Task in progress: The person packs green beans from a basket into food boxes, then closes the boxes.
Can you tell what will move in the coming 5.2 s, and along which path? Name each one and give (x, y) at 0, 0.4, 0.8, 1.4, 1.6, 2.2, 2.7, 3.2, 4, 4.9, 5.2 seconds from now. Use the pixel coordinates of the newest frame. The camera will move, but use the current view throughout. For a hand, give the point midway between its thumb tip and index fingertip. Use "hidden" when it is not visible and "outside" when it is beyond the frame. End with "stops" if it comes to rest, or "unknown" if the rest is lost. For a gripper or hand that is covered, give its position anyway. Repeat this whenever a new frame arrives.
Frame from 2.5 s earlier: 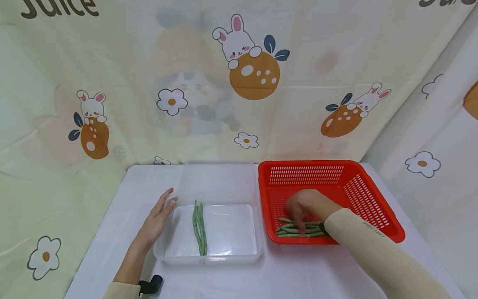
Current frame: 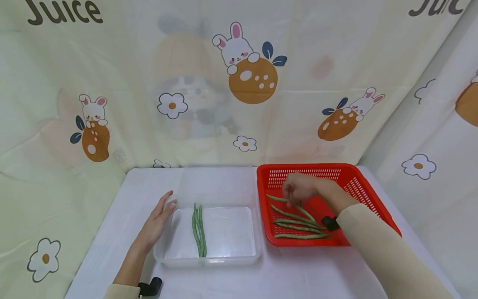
green bean: (294, 205) (279, 194) (255, 190) (230, 194) (225, 189) (210, 200) (206, 216) (205, 225) (209, 234) stops
right hand: (295, 203) (279, 193) (259, 189) (235, 192) (229, 188) (209, 183) (208, 197) (206, 203) (211, 223) (204, 205) (214, 195)

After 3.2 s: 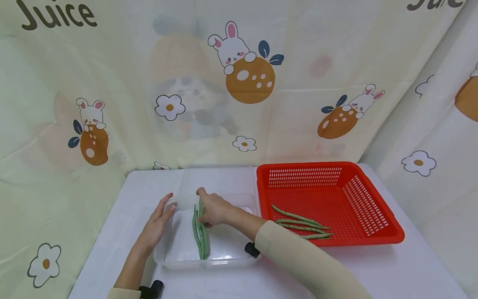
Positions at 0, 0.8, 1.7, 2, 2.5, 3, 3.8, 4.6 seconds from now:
green bean: (205, 227) (209, 236) stops
right hand: (206, 205) (211, 225) (203, 207) (213, 197) (236, 183) (258, 180) (273, 185) (283, 206)

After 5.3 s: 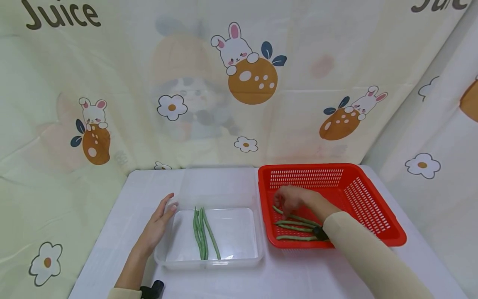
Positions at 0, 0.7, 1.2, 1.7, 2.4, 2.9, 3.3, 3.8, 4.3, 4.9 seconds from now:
green bean: (296, 218) (296, 212) (292, 202) (285, 193) (256, 192) (241, 196) (232, 201) (216, 207) (215, 221) (215, 232)
right hand: (285, 211) (283, 201) (279, 188) (271, 177) (244, 174) (233, 180) (223, 185) (210, 191) (211, 200) (216, 211)

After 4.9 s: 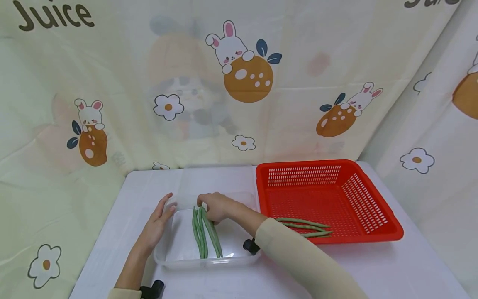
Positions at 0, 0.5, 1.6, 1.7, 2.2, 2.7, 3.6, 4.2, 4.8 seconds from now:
right hand: (214, 210) (218, 213) (206, 208) (207, 207) (219, 196) (232, 184) (262, 173) (269, 180) (276, 196)

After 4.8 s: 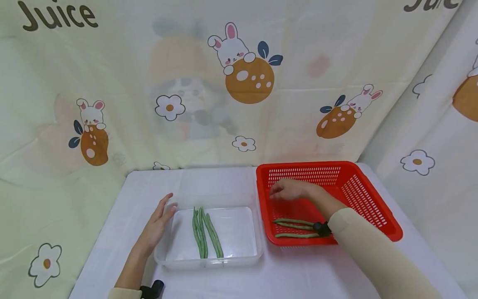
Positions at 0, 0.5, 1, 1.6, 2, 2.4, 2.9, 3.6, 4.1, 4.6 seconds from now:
green bean: (300, 222) (300, 222) (298, 222) (297, 217) (293, 208) (289, 201) (265, 199) (238, 203) (227, 211) (216, 216)
right hand: (276, 197) (287, 216) (286, 219) (284, 206) (277, 195) (271, 184) (257, 179) (232, 181) (222, 189) (212, 195)

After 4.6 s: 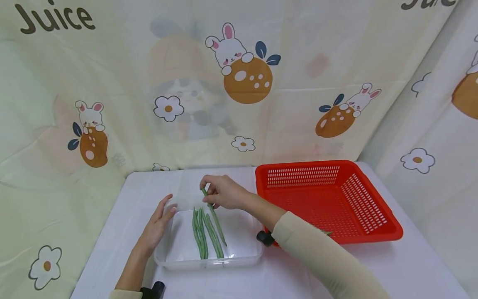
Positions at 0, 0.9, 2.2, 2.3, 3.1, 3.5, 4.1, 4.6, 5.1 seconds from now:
green bean: (215, 217) (207, 226) (208, 233) stops
right hand: (211, 196) (205, 203) (211, 210) (211, 209) (215, 193) (231, 187) (251, 181) (263, 176) (273, 192)

